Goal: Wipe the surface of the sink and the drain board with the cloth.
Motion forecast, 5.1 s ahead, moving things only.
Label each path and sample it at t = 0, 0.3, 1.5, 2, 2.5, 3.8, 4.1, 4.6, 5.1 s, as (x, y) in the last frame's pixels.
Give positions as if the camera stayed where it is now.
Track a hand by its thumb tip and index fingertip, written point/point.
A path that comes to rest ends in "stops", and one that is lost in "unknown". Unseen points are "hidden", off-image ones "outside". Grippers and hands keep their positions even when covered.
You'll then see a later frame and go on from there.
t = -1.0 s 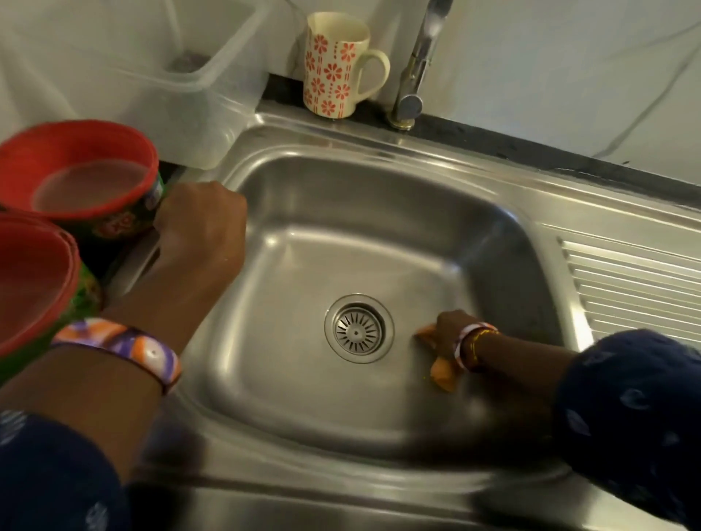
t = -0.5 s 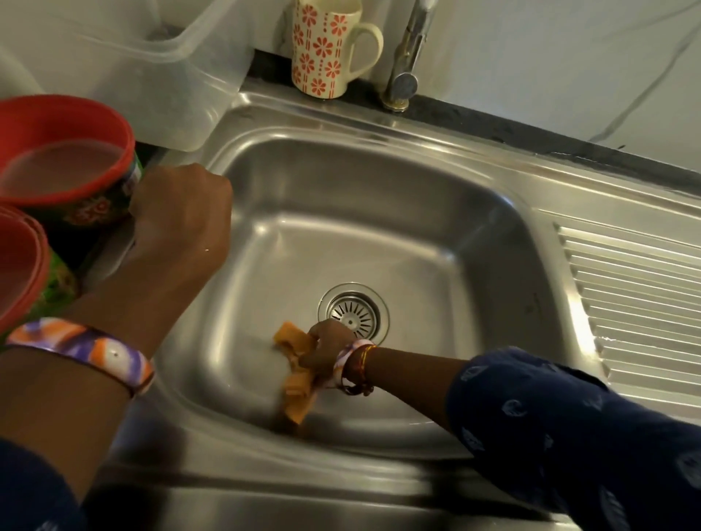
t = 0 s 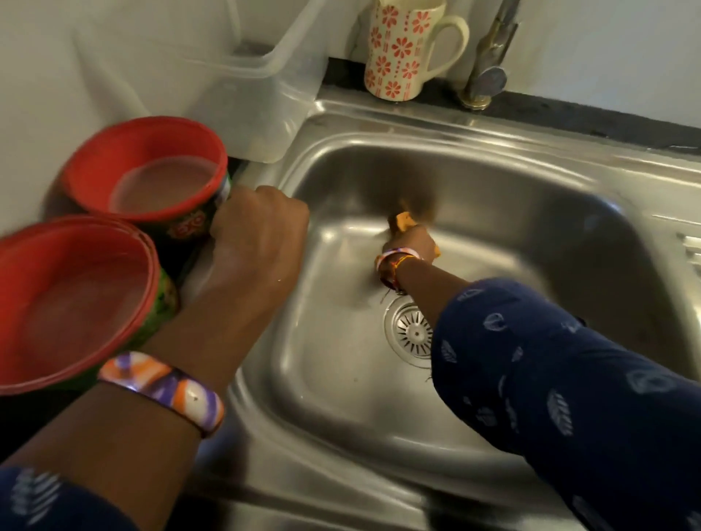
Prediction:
orange cloth: (412, 228) (327, 249) hidden hidden (327, 213) (307, 131) (471, 143) (629, 311) outside
left hand: (262, 225)/(270, 226) (259, 231)/(256, 212) (260, 247)/(260, 234) (267, 248)/(262, 231) (267, 233)/(268, 223) (278, 226)/(279, 221) (246, 250)/(261, 242) (295, 275)/(271, 241) (262, 527)/(252, 454)
right hand: (393, 242)/(401, 230) (322, 253)/(319, 238) unknown

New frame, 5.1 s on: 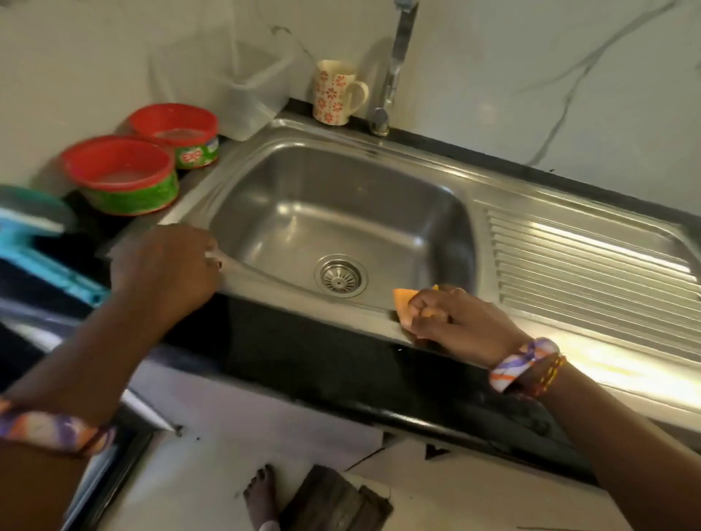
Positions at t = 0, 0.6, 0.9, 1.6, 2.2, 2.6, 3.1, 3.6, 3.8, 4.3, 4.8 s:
orange cloth: (409, 305) (182, 273) (198, 212) (454, 214) (381, 304) (305, 189) (235, 45) (237, 91) stops
teal scrub brush: (31, 243) (31, 243) (31, 243) (31, 243) (31, 243) (31, 243) (31, 243) (31, 243) (31, 243) (2, 229) (79, 140)
small thin white stick: (212, 256) hidden hidden hidden (270, 276) (265, 221) (244, 159) (226, 103) (251, 198) (302, 283) (412, 315)
left hand: (206, 260)/(206, 240) (116, 263)/(130, 251) (169, 213)/(180, 207) (294, 281)/(286, 285) (281, 277)/(287, 256) (270, 152)/(281, 167) outside (170, 63)/(173, 93) (101, 198)/(62, 232) (44, 258)/(46, 282) (63, 174)/(42, 162)
right hand: (397, 325)/(398, 326) (190, 274)/(177, 254) (205, 209)/(190, 208) (440, 245)/(438, 244) (361, 282)/(353, 289) (317, 133)/(284, 156) (240, 7)/(244, 8) (211, 87)/(201, 82) (221, 181)/(212, 183) (290, 262)/(283, 274) (393, 281)/(386, 293)

